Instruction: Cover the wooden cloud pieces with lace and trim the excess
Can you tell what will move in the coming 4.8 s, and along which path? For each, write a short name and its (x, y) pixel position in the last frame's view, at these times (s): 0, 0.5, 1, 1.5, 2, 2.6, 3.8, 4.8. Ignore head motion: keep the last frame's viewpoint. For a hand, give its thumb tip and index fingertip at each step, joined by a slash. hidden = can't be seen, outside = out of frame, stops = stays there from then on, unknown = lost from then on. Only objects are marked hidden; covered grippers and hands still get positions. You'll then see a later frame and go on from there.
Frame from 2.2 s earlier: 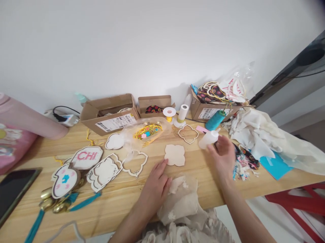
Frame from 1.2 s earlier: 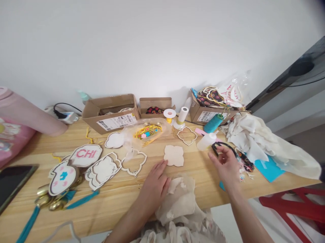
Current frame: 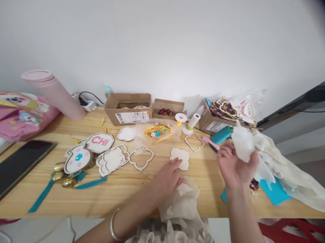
white glue bottle with yellow label: (243, 142) (213, 140) (203, 139) (199, 131) (200, 134) (201, 134) (190, 136) (189, 137)
left hand: (182, 178)/(179, 177) (186, 174)/(183, 171) (186, 181)/(182, 179) (184, 177)/(183, 175) (184, 177)/(182, 176) (184, 177)/(182, 177) stops
right hand: (255, 146)/(235, 143) (225, 134)/(210, 134) (197, 141)/(199, 137) (192, 131)/(196, 128) (194, 134)/(198, 132) (192, 134)/(197, 132) (181, 138)/(186, 134) (180, 138)/(186, 135)

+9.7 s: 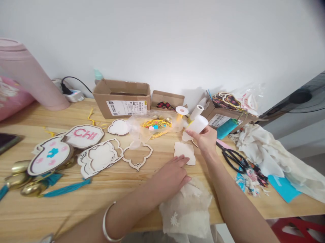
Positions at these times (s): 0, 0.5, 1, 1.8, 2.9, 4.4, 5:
white glue bottle with yellow label: (196, 127) (191, 127) (190, 128) (190, 128) (213, 121) (204, 130) (206, 130)
right hand: (185, 129)/(190, 126) (181, 129)/(186, 126) (180, 131)/(185, 128) (180, 133)/(184, 130) (204, 121)/(208, 118) (197, 132)/(200, 128) (198, 133)/(202, 129)

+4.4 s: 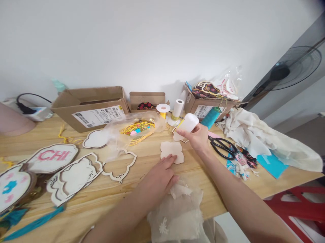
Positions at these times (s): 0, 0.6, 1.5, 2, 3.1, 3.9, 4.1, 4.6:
white glue bottle with yellow label: (186, 126) (188, 125) (190, 126) (192, 125) (194, 126) stops
right hand: (178, 129)/(182, 125) (180, 130)/(184, 125) (180, 129)/(185, 125) (183, 130)/(188, 124) (184, 131)/(189, 126) (185, 132)/(190, 126) (185, 131)/(190, 126) (185, 134)/(189, 128)

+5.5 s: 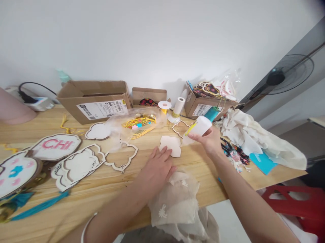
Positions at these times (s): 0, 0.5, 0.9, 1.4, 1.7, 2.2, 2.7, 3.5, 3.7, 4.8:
white glue bottle with yellow label: (198, 129) (198, 132) (199, 130) (198, 134) (197, 134) (197, 132) (197, 133) (194, 136) (193, 137) (193, 132)
left hand: (175, 166)/(171, 168) (173, 167)/(171, 172) (173, 166)/(170, 172) (174, 167)/(172, 170) (174, 167)/(172, 171) (174, 167)/(172, 171) (174, 167)/(173, 171) (174, 164)/(172, 171) (174, 164)/(171, 173) (169, 168)/(166, 175)
right hand: (188, 135)/(193, 129) (189, 136)/(194, 132) (190, 136)/(194, 131) (188, 138)/(193, 130) (189, 139)/(192, 131) (190, 138)/(194, 132) (189, 141)/(193, 135) (186, 144)/(190, 134) (184, 147)/(189, 138) (182, 142)/(185, 134)

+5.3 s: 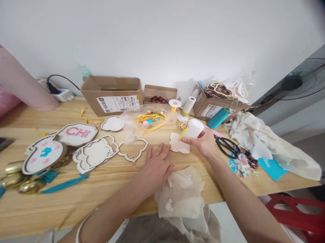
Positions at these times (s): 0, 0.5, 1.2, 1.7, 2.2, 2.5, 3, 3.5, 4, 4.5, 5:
white glue bottle with yellow label: (191, 132) (197, 132) (194, 133) (193, 133) (191, 133) (201, 126) (183, 130) (182, 129) (185, 128) stops
left hand: (173, 165)/(168, 171) (173, 165)/(170, 171) (173, 164)/(171, 169) (173, 164)/(171, 168) (172, 165)/(169, 170) (185, 168)/(181, 166) (188, 165)/(186, 166) (185, 166)/(186, 165) (186, 167)/(186, 166) (184, 168)/(185, 165) (184, 170)/(186, 165)
right hand: (182, 140)/(186, 131) (186, 139)/(190, 132) (183, 140)/(188, 134) (182, 141)/(186, 133) (185, 139)/(188, 131) (192, 130)/(196, 125) (174, 140)/(177, 134) (174, 141)/(178, 133) (175, 136)/(180, 130) (175, 137)/(179, 129) (176, 133)/(179, 125)

